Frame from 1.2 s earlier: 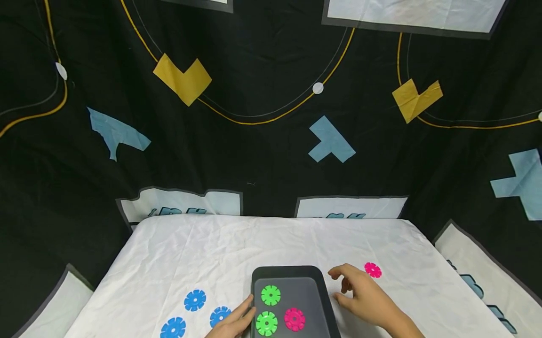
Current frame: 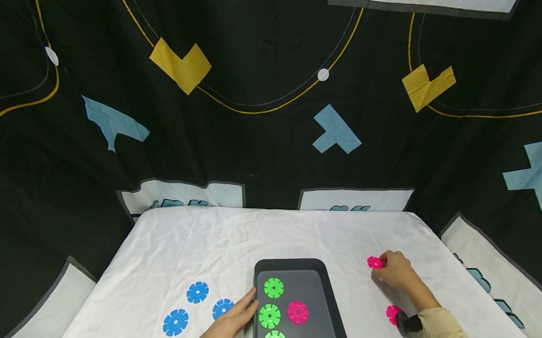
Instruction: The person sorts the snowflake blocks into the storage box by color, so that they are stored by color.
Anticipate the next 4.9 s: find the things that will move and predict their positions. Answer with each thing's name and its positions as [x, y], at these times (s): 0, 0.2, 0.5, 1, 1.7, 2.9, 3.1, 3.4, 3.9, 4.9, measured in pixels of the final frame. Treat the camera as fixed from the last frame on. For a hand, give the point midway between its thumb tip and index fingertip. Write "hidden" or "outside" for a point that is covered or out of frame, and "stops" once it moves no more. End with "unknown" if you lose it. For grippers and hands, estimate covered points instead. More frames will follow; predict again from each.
pink snowflake block: [375, 263] [373, 264] [370, 263] [365, 262] [334, 258] [289, 287] stops
right hand: [371, 265] [370, 268] [367, 265] [358, 260] [329, 259] [285, 287] [285, 287] [294, 293] [291, 311] [346, 275]

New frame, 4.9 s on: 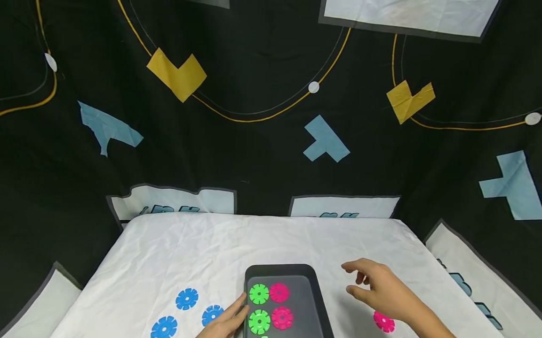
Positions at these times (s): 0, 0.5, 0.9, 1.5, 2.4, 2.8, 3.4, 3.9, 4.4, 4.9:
pink snowflake block: [384, 321] [384, 321] [384, 320] [380, 322] [353, 305] [328, 305] [292, 329] outside stops
right hand: [335, 278] [365, 301] [373, 322] [371, 325] [348, 308] [325, 309] [284, 332] outside [280, 333] [318, 306]

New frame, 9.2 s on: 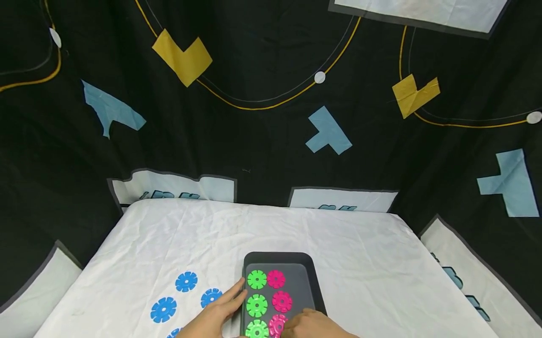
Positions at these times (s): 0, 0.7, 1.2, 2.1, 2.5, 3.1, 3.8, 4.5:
blue snowflake block: [212, 299] [212, 299] [212, 299] [212, 299] [212, 299] [212, 302] [213, 302] [222, 294]
left hand: [244, 309] [243, 309] [242, 310] [236, 294] [213, 291] [211, 300] [214, 302] [220, 293]
right hand: outside [310, 295] [311, 290] stops

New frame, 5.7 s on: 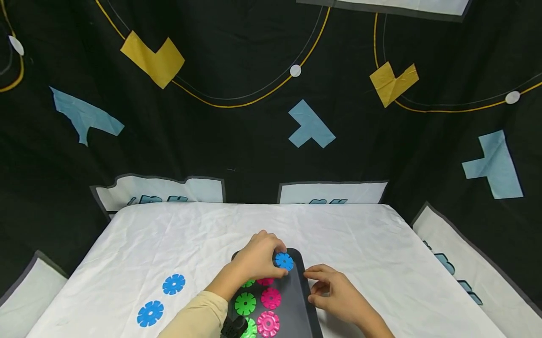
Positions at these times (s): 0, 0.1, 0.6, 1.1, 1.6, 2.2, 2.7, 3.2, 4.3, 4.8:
blue snowflake block: [284, 262] [287, 265] [285, 273] stops
blue snowflake block: [174, 284] [174, 284] [174, 284] [174, 284] [174, 284] [174, 284] [172, 284] [172, 284] [202, 261] [249, 252]
left hand: [279, 262] [282, 264] [280, 273] [276, 254] [230, 227] [175, 264] [170, 284] [171, 283] [199, 261] [245, 252]

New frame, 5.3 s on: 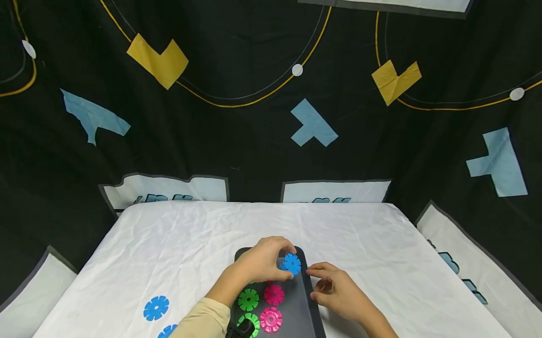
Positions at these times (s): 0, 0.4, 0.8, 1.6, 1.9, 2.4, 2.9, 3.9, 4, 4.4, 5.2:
blue snowflake block: [290, 265] [292, 286] [296, 290] stops
blue snowflake block: [156, 308] [156, 308] [156, 308] [156, 308] [156, 308] [156, 308] [156, 308] [151, 307] [152, 307] [152, 306] [191, 280]
left hand: [287, 265] [288, 287] [291, 291] [286, 272] [264, 251] [210, 246] [168, 270] [153, 308] [153, 307] [156, 306] [192, 280]

